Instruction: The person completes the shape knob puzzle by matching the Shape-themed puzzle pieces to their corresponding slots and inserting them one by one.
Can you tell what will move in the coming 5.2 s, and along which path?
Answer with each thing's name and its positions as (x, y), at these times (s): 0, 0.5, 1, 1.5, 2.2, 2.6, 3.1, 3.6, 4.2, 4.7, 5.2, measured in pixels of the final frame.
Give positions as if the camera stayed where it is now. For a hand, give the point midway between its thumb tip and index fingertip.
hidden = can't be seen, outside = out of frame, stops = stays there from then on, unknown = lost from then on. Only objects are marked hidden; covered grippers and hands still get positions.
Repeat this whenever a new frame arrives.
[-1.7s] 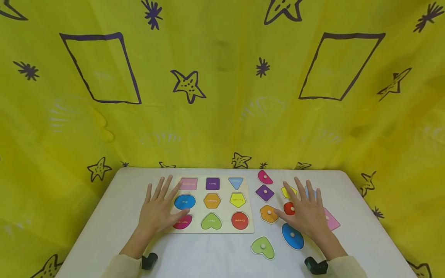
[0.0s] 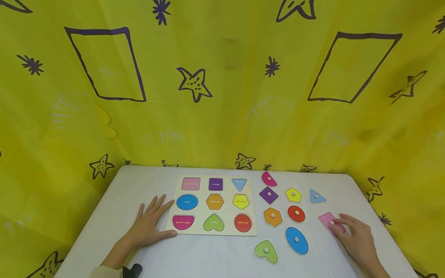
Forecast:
pink rectangle puzzle piece: (332, 224) (332, 224) (330, 213) (311, 198) (280, 183) (258, 178) (234, 176) (213, 177) (194, 181) (189, 184) (190, 184)
right hand: (336, 222) (337, 223) (334, 212) (314, 197) (284, 182) (262, 177) (237, 176) (215, 178) (196, 181) (191, 185) (192, 185)

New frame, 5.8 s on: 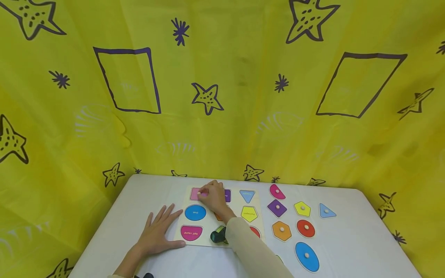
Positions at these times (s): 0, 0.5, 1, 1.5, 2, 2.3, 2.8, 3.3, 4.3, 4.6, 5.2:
right hand: (201, 195) (201, 195) (205, 192) (222, 188) (248, 187) (261, 189) (277, 195) (282, 202) (281, 208) (282, 208) (280, 204)

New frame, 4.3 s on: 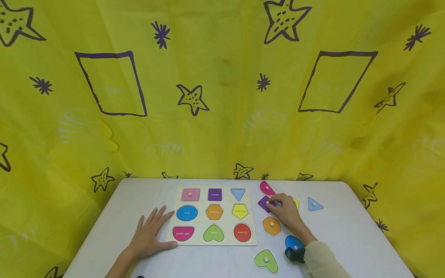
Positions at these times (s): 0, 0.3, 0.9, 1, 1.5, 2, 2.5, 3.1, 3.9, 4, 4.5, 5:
purple square puzzle piece: (267, 204) (267, 204) (267, 201) (266, 197) (256, 191) (239, 185) (224, 187) (217, 193) stops
right hand: (271, 204) (271, 204) (270, 200) (269, 197) (258, 190) (242, 185) (227, 187) (220, 193) stops

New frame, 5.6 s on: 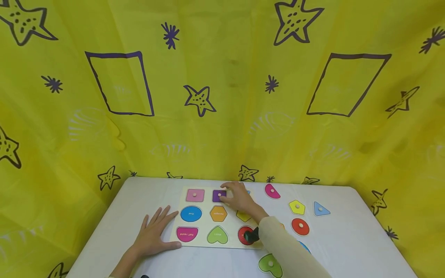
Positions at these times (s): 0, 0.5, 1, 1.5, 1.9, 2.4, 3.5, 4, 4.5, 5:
right hand: (223, 194) (237, 195) (263, 197) (299, 196) (318, 202) (323, 208) (325, 211) (325, 211) (325, 211) (325, 207)

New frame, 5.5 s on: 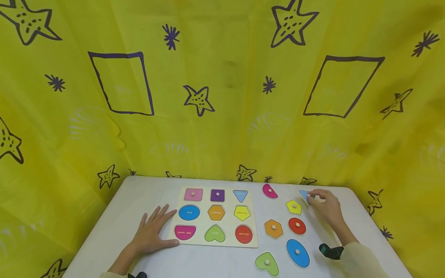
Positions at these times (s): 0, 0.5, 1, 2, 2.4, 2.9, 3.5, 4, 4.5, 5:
light blue triangle puzzle piece: (307, 196) (286, 187) (265, 184) (242, 191) (241, 194) stops
right hand: (312, 197) (292, 188) (270, 185) (246, 192) (244, 195) (243, 196) (244, 196) (244, 197) (246, 194) (258, 197)

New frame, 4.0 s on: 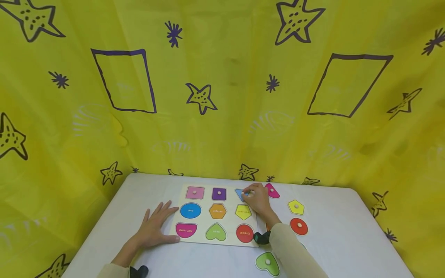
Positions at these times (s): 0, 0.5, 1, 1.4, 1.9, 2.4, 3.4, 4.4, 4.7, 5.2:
blue oval puzzle piece: (299, 253) (299, 253) (299, 253) (299, 253) (299, 253) (299, 253) (297, 255) (296, 251) (293, 240) (278, 221)
right hand: (245, 196) (248, 193) (260, 196) (279, 205) (297, 226) (300, 247) (300, 255) (300, 247) (296, 236) (283, 217)

